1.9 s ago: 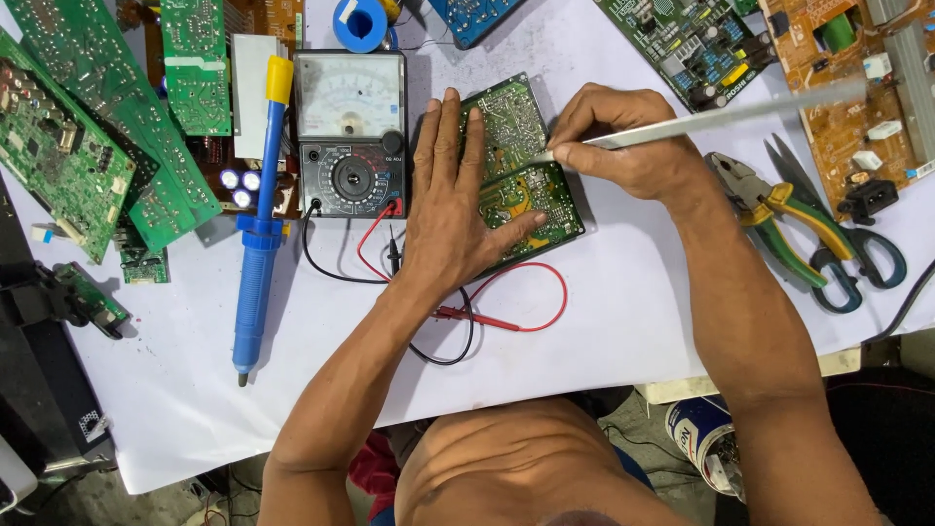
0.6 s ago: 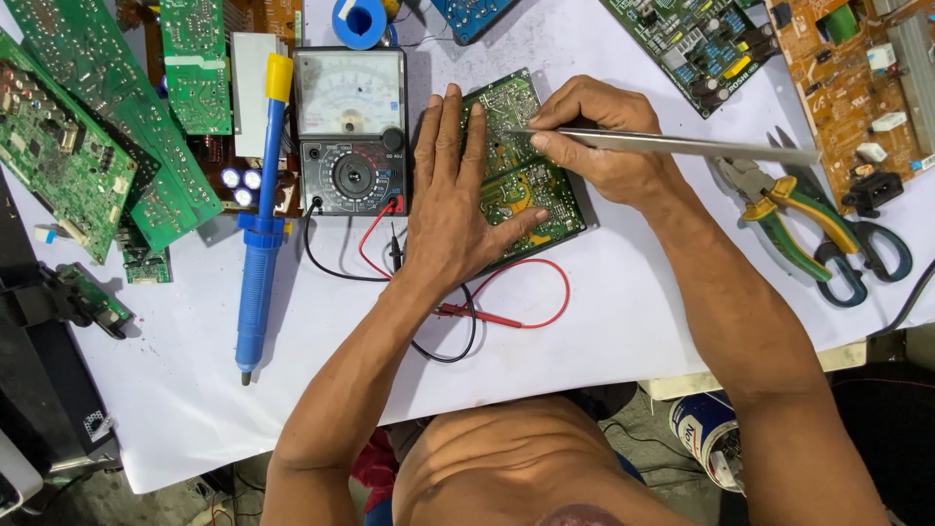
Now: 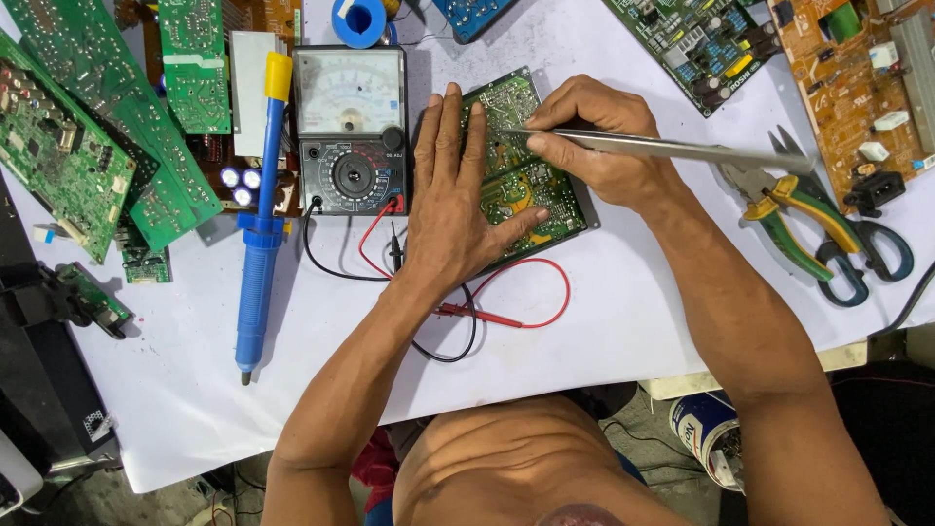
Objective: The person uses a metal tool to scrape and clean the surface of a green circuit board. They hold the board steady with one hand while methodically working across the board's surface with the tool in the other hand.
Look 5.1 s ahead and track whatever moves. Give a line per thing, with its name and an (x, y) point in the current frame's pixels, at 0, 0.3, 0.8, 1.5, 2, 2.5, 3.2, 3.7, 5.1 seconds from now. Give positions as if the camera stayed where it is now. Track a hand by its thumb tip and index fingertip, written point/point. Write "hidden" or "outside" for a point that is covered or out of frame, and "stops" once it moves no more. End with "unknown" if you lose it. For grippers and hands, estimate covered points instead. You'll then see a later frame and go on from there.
long flat metal scraper: (665, 148) (661, 150) (659, 139) (656, 154) (687, 143) (688, 139) (678, 145) (682, 131) (699, 114)
left hand: (550, 208)/(477, 106) (551, 208)/(476, 106) (551, 209)/(477, 105) (551, 209)/(476, 104) (550, 209)/(477, 107) (551, 209)/(478, 105) (550, 208)/(476, 105) (551, 207)/(475, 104) (530, 193)/(481, 116)
right hand: (531, 142)/(536, 128) (528, 140)/(534, 126) (534, 125)/(536, 103) (524, 141)/(526, 123) (548, 128)/(550, 125) (546, 132)/(549, 128) (540, 130)/(546, 127) (545, 127)/(544, 120) (556, 127)/(560, 124)

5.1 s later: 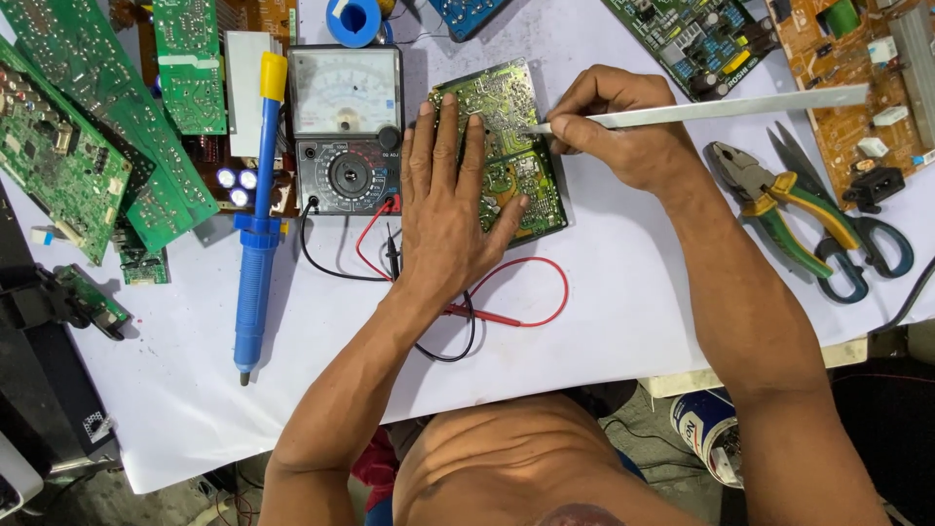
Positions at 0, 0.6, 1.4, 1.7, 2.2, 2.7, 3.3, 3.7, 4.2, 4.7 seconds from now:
long flat metal scraper: (695, 111) (695, 115) (702, 117) (699, 123) (685, 115) (677, 128) (679, 127) (690, 121) (692, 127) (701, 107)
right hand: (552, 125)/(556, 122) (554, 127)/(560, 124) (553, 122)/(562, 123) (548, 122)/(555, 121) (542, 133)/(544, 127) (541, 119)/(543, 109) (539, 126)/(541, 117) (545, 123)/(547, 118) (542, 133)/(548, 130) (556, 120)/(561, 117)

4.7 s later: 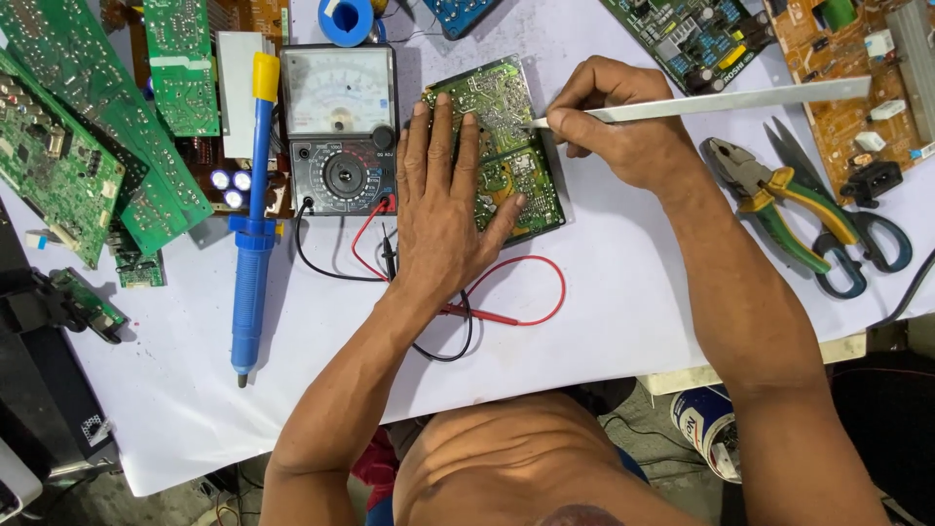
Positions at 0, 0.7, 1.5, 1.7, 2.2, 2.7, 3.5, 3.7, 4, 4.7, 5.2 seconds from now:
long flat metal scraper: (697, 104) (702, 97) (707, 99) (704, 104) (707, 101) (704, 102) (680, 118) (675, 125) (685, 111) (674, 120) (673, 127)

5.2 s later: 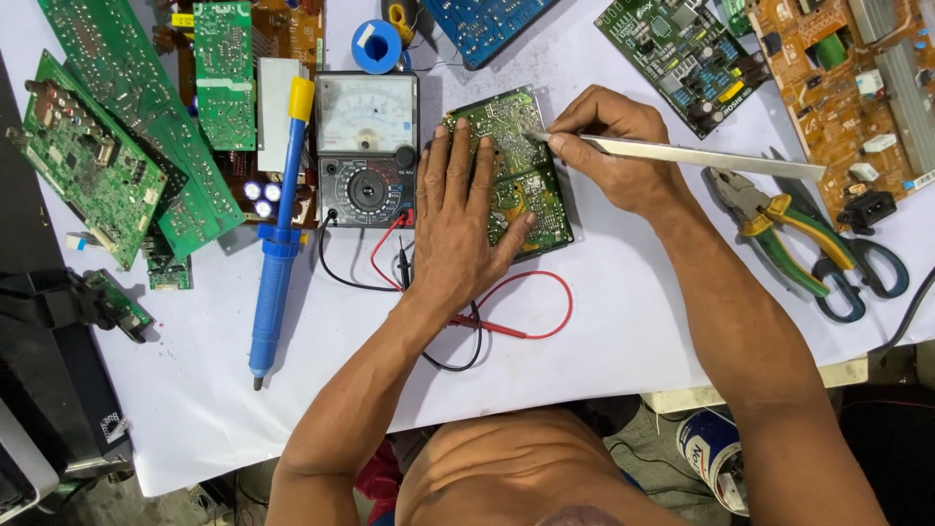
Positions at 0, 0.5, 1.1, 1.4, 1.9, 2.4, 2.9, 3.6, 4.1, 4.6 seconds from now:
right hand: (551, 139)/(555, 132) (551, 148)/(555, 141) (552, 155)/(556, 149) (552, 139)/(556, 131) (548, 150)/(550, 142) (548, 147)/(550, 137) (546, 151)/(547, 145) (551, 137)/(556, 131) (543, 149)/(547, 137) (537, 154)/(543, 138)

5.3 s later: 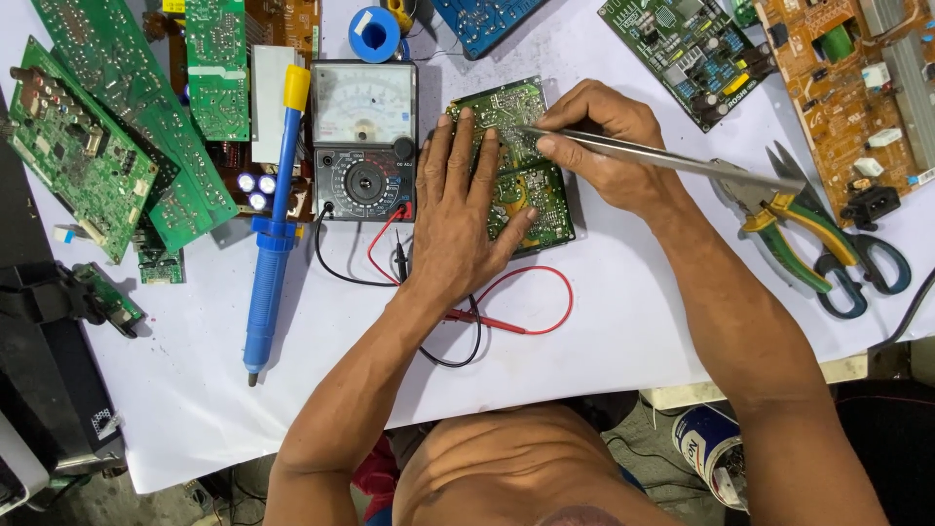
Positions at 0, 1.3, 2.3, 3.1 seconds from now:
long flat metal scraper: (663, 158) (684, 148) stops
right hand: (539, 143)/(543, 127) (552, 138)/(560, 135) (555, 121)/(564, 120) (556, 117)/(560, 114)

